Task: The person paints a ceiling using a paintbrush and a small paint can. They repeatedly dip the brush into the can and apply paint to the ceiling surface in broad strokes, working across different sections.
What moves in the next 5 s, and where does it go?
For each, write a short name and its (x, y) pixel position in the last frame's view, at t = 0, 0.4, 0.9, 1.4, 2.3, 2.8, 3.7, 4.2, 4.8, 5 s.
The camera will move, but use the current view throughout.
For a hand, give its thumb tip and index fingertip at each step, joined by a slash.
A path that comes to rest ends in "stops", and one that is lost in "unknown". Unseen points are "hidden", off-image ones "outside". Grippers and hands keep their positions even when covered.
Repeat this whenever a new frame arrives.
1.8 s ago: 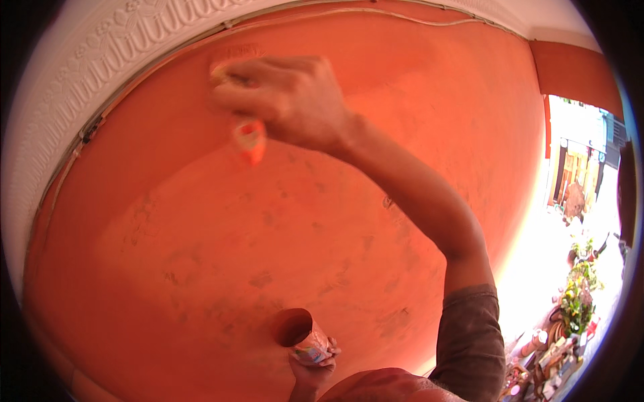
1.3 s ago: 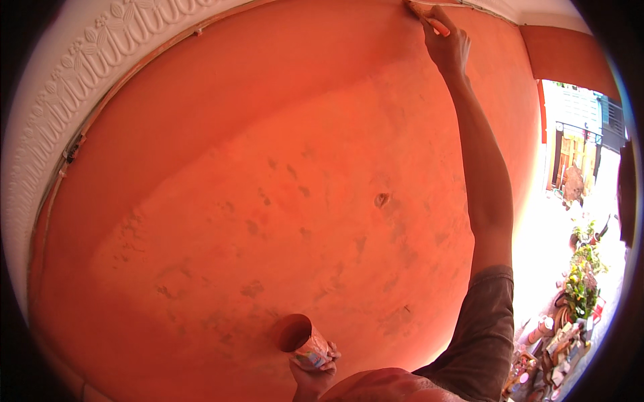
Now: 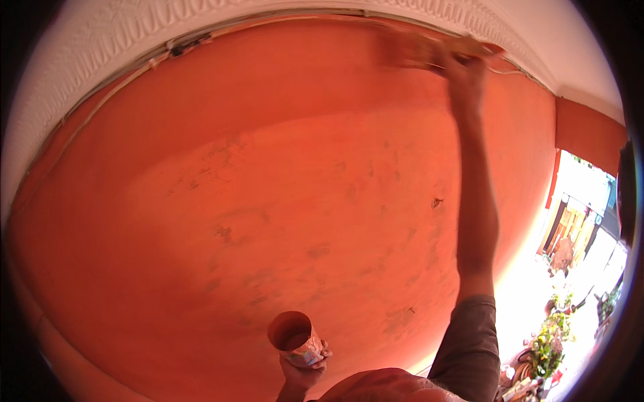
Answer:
paintbrush with red-tipped handle: (435, 51) (445, 49) (97, 134) (415, 63) (345, 65) (437, 81) (519, 80) (519, 93) (378, 84) (223, 93)
small paint can: (296, 339) (302, 338) (304, 341) (289, 342) (295, 340) (295, 339) (303, 331) (303, 331) (313, 337) (314, 338)
left hand: (282, 341)/(312, 334) (284, 339)/(315, 331) (285, 343)/(316, 334) (276, 344)/(303, 338) (279, 343)/(307, 337) (281, 338)/(310, 334) (288, 335)/(321, 333) (291, 331)/(324, 332) (295, 341)/(325, 332) (292, 344)/(321, 330)
right hand: (436, 44)/(437, 44) (440, 40)/(448, 46) (114, 129)/(116, 116) (421, 55)/(421, 54) (332, 80)/(334, 69) (443, 82)/(442, 80) (504, 69)/(506, 80) (517, 84)/(520, 87) (360, 76)/(361, 81) (218, 94)/(208, 82)

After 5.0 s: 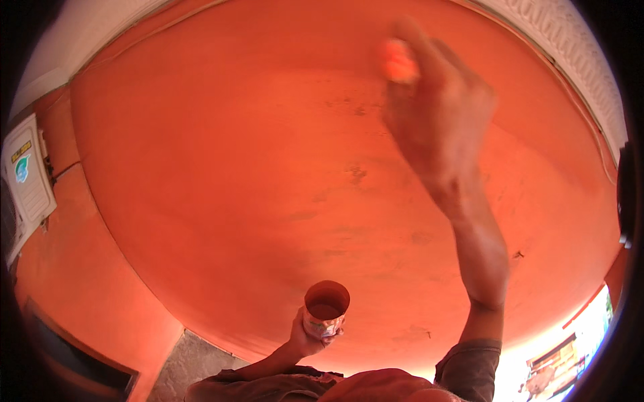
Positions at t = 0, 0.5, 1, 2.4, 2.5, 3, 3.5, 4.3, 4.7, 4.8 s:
paintbrush with red-tipped handle: (399, 58) outside (417, 59) (416, 46) (526, 94) (495, 136) (463, 128) (365, 297) (336, 311) (337, 314)
small paint can: (325, 310) (320, 307) (319, 311) (314, 312) (308, 311) (311, 312) (306, 310) (301, 319) (300, 336) (304, 339)
left hand: (304, 304)/(336, 306) (300, 304)/(334, 306) (302, 309)/(334, 308) (294, 309)/(324, 309) (294, 308)/(324, 309) (292, 312)/(323, 310) (291, 312)/(322, 312) (272, 313)/(299, 306) (268, 325)/(294, 315) (268, 326)/(297, 317)
right hand: (393, 56)/(389, 40) (276, 14)/(284, 13) (432, 51)/(441, 64) (435, 58)/(439, 55) (537, 100)/(537, 99) (492, 128)/(497, 122) (464, 127)/(465, 124) (382, 293)/(392, 285) (339, 314)/(342, 302) (335, 318)/(336, 307)

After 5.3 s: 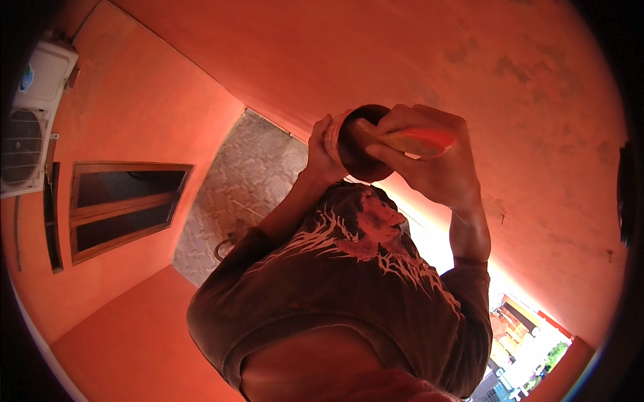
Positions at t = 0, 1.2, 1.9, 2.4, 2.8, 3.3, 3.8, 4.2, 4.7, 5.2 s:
paintbrush with red-tipped handle: (397, 138) (392, 128) (426, 162) (434, 165) (457, 136) (474, 140) (458, 134) (468, 140) (540, 147) hidden
small paint can: (357, 143) (364, 136) (381, 137) (394, 131) (393, 129) (390, 133) (397, 138) (396, 138) (394, 115) (371, 105)
left hand: (321, 112)/(364, 109) (331, 110)/(374, 106) (334, 113)/(381, 108) (347, 113)/(387, 109) (354, 107)/(386, 107) (353, 106)/(381, 102) (361, 112)/(386, 106) (357, 119)/(378, 115) (363, 100)/(399, 102) (337, 97)/(378, 95)
right hand: (375, 143)/(383, 133) (380, 136)/(387, 127) (418, 170)/(422, 152) (433, 163)/(434, 151) (449, 128)/(460, 126) (467, 132)/(478, 130) (445, 125)/(460, 130) (463, 134)/(473, 135) (562, 164)/(559, 149) unknown

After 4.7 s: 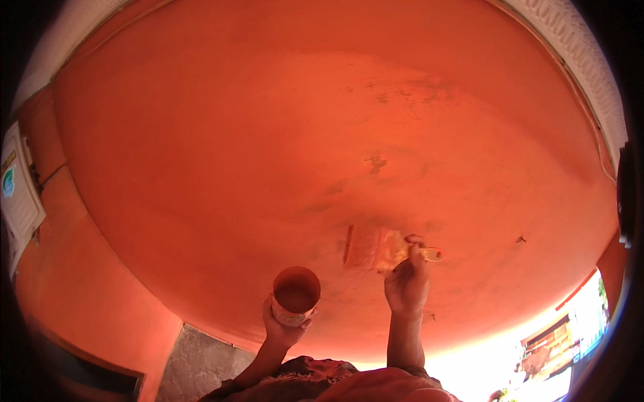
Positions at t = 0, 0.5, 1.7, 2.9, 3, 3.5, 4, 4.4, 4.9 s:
paintbrush with red-tipped handle: (390, 251) (389, 140) (549, 196) (384, 104) (255, 94) (561, 194) (175, 106) (521, 169) (183, 134)
small paint can: (295, 295) (276, 295) (284, 288) (285, 285) (285, 286) (283, 287) (287, 289) stops
left hand: (269, 293)/(295, 285) (251, 296)/(279, 286) (263, 285)/(292, 281) (265, 284)/(296, 280) (264, 284)/(295, 281) (261, 285)/(292, 281) (261, 290)/(292, 282) stops
right hand: (412, 245)/(405, 240) (401, 153)/(415, 154) (550, 184)/(553, 192) (385, 96)/(391, 83) (254, 94)/(259, 82) (554, 165)/(552, 176) (179, 106)/(179, 106) (504, 148)/(508, 164) (173, 146)/(178, 135)

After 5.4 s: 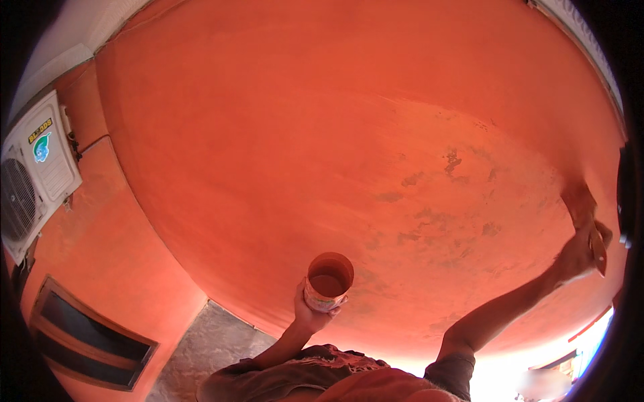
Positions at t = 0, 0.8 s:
paintbrush with red-tipped handle: (588, 221) (446, 98)
small paint can: (328, 281) (303, 276)
left hand: (301, 277)/(333, 273) (285, 273)/(318, 272)
right hand: (586, 201)/(586, 213) (419, 89)/(426, 91)

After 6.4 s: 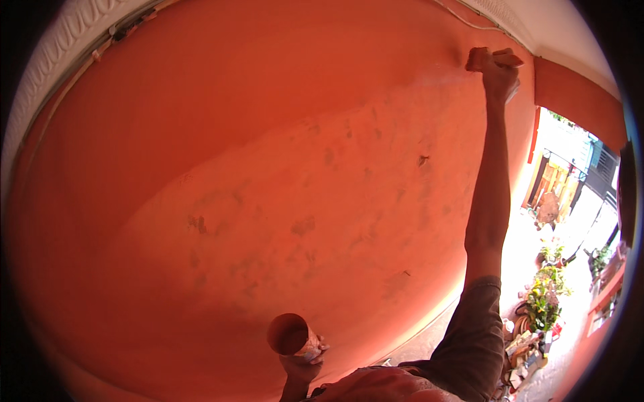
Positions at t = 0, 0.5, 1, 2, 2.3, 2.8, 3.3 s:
paintbrush with red-tipped handle: (492, 60) (372, 85) (481, 84) (405, 114) (194, 273) (483, 74) (130, 158)
right hand: (477, 46)/(482, 58) (366, 85)/(375, 84) (469, 76)/(472, 82) (393, 113)/(394, 108) (190, 248)/(161, 232) (483, 70)/(486, 70) (135, 179)/(117, 150)

